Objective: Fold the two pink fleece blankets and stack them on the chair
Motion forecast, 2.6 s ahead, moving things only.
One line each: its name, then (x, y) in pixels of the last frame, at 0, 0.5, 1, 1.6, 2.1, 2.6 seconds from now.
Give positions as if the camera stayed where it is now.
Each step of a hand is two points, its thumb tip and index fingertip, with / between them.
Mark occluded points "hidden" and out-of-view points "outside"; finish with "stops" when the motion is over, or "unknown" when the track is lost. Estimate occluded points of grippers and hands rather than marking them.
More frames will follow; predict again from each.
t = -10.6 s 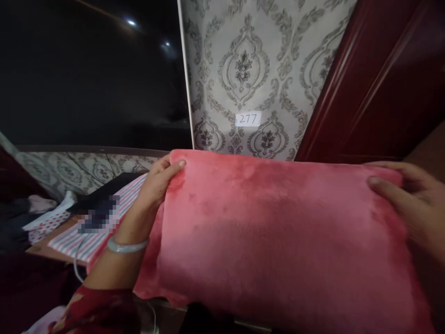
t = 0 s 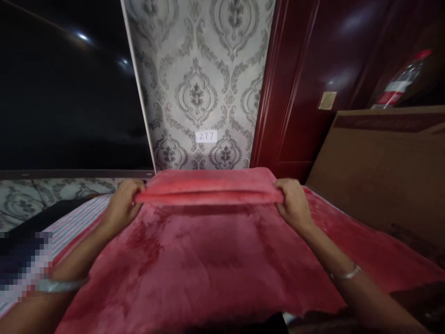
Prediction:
pink fleece blanket: (210, 185) (211, 233) (210, 232) (213, 232) (210, 234) (214, 245)
left hand: (147, 200)/(147, 195) (150, 264)/(154, 255) (156, 250)/(151, 257) (158, 251)/(154, 248) (156, 241)/(152, 226) (152, 279)/(143, 253)
right hand: (277, 198)/(270, 190) (281, 262)/(273, 249) (276, 249)/(277, 255) (276, 249)/(276, 245) (278, 246)/(282, 229) (281, 267)/(283, 249)

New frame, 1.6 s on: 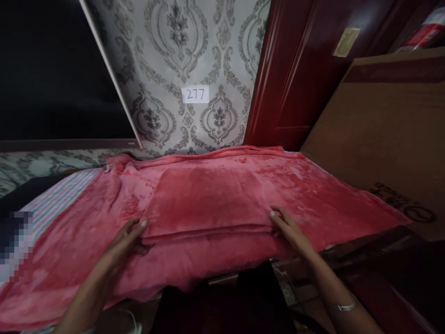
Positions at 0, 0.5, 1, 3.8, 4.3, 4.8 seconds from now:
pink fleece blanket: (207, 201) (206, 201) (208, 210) hidden outside hidden
left hand: (150, 224)/(146, 220) (144, 215)/(140, 200) (147, 249)/(134, 226) unknown
right hand: (269, 212)/(267, 208) (272, 210)/(275, 194) (273, 227)/(274, 211) unknown

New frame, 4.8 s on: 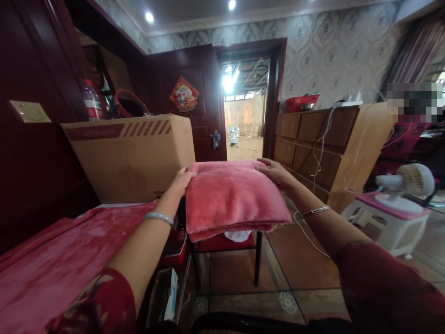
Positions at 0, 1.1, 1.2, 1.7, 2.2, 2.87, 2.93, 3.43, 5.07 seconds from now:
left hand: (200, 174)/(198, 169) (209, 183)/(201, 165) (214, 195)/(205, 172) (177, 236)/(177, 207) outside unknown

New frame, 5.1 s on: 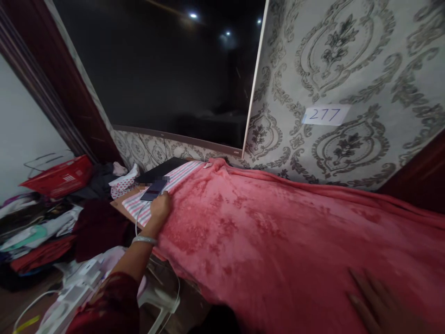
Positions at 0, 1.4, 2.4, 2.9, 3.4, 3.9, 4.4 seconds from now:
pink fleece blanket: (285, 246) hidden (307, 253) (306, 251) (317, 249) (309, 253) (316, 262)
right hand: (351, 303)/(347, 270) (369, 287)/(355, 279) (343, 238)/(336, 234) (354, 235)/(345, 236) (372, 237)/(363, 237) (361, 238)/(355, 240) (369, 240)/(362, 250)

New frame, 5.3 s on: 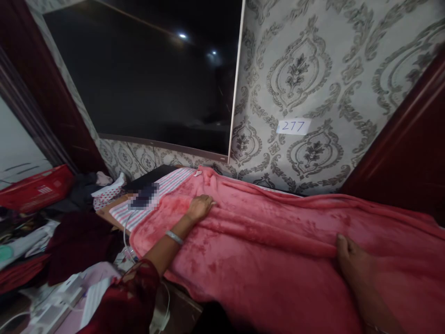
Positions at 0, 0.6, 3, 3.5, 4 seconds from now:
pink fleece blanket: (282, 249) (278, 249) (338, 201) (359, 206) (313, 247)
left hand: (214, 203)/(211, 206) (186, 196)/(188, 199) (198, 123)/(187, 127) (194, 112)/(180, 117) (202, 149)/(192, 150)

